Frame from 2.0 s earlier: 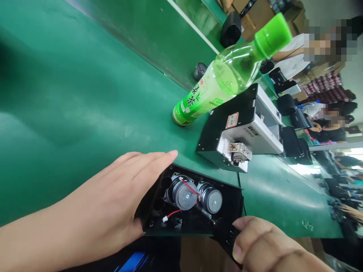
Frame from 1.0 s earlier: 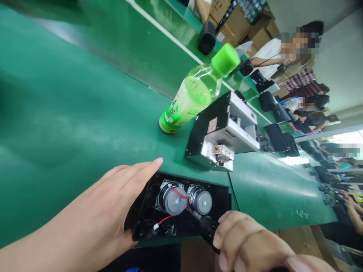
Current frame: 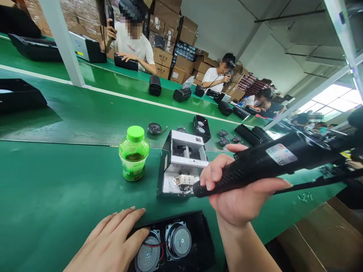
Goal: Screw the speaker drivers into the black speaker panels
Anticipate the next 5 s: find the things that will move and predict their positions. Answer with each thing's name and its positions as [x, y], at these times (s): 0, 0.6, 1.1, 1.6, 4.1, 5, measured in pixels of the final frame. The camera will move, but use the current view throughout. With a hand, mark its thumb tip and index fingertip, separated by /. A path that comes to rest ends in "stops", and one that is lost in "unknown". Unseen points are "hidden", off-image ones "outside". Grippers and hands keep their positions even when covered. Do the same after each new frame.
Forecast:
black electric screwdriver: [269, 161] [246, 214] [238, 212] [233, 214] outside [236, 271]
black speaker panel with two drivers: hidden hidden hidden [161, 253] [164, 255] [166, 259]
right hand: [309, 178]/[227, 148] [225, 207]/[206, 199] [220, 203]/[205, 198] [217, 193]/[198, 199] [278, 250]/[231, 188] [236, 259]/outside

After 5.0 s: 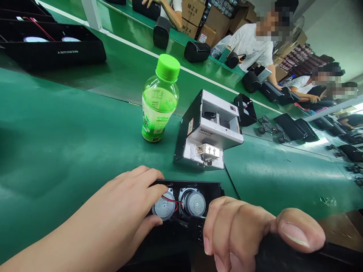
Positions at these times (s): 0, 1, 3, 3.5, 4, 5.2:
black electric screwdriver: [284, 253] [267, 244] outside outside hidden hidden
black speaker panel with two drivers: [177, 215] [177, 213] hidden [179, 198] [147, 212] [140, 218]
right hand: [281, 240]/[276, 259] [283, 237]/[276, 235] unknown

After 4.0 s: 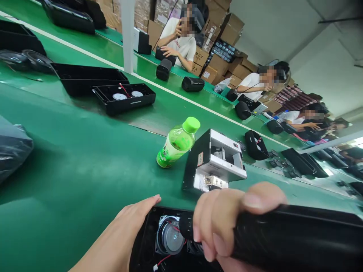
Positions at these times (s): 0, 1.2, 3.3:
black electric screwdriver: hidden [251, 238] outside
black speaker panel with two drivers: [173, 240] [165, 246] [164, 248]
left hand: [150, 264]/[158, 200] outside/[157, 201] outside/[159, 199]

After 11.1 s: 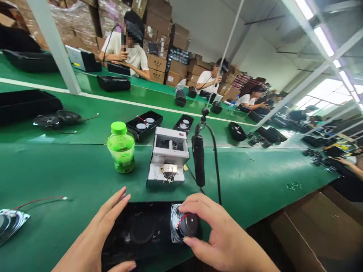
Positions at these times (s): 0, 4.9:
black electric screwdriver: [199, 157] [189, 135]
black speaker panel: [149, 233] [149, 220]
round speaker driver with red wire: [186, 224] [164, 221]
left hand: [125, 245]/[123, 201] [151, 217]/[157, 215]
right hand: [191, 242]/[179, 216] [218, 147]/[179, 136]

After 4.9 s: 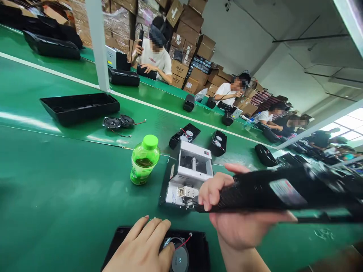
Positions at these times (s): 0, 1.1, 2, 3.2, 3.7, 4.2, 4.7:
black electric screwdriver: [267, 191] [285, 245] [267, 234] [272, 254] [312, 259] [276, 198] outside
black speaker panel: [159, 251] [142, 255] [147, 261] [145, 268] [151, 264] [153, 259] [146, 267]
round speaker driver with red wire: [176, 257] [170, 262] [175, 262] [176, 258] stops
left hand: [162, 248]/[168, 246] [158, 259]/[170, 248] [164, 258]/[173, 252] [160, 263]/[174, 253] [169, 270]/[174, 251] [175, 268]/[175, 258] [162, 261]/[174, 261]
right hand: [304, 215]/[227, 171] [247, 228]/[234, 220] [242, 223]/[233, 216] outside/[220, 226] outside/[265, 216] [320, 235]/[228, 173] outside

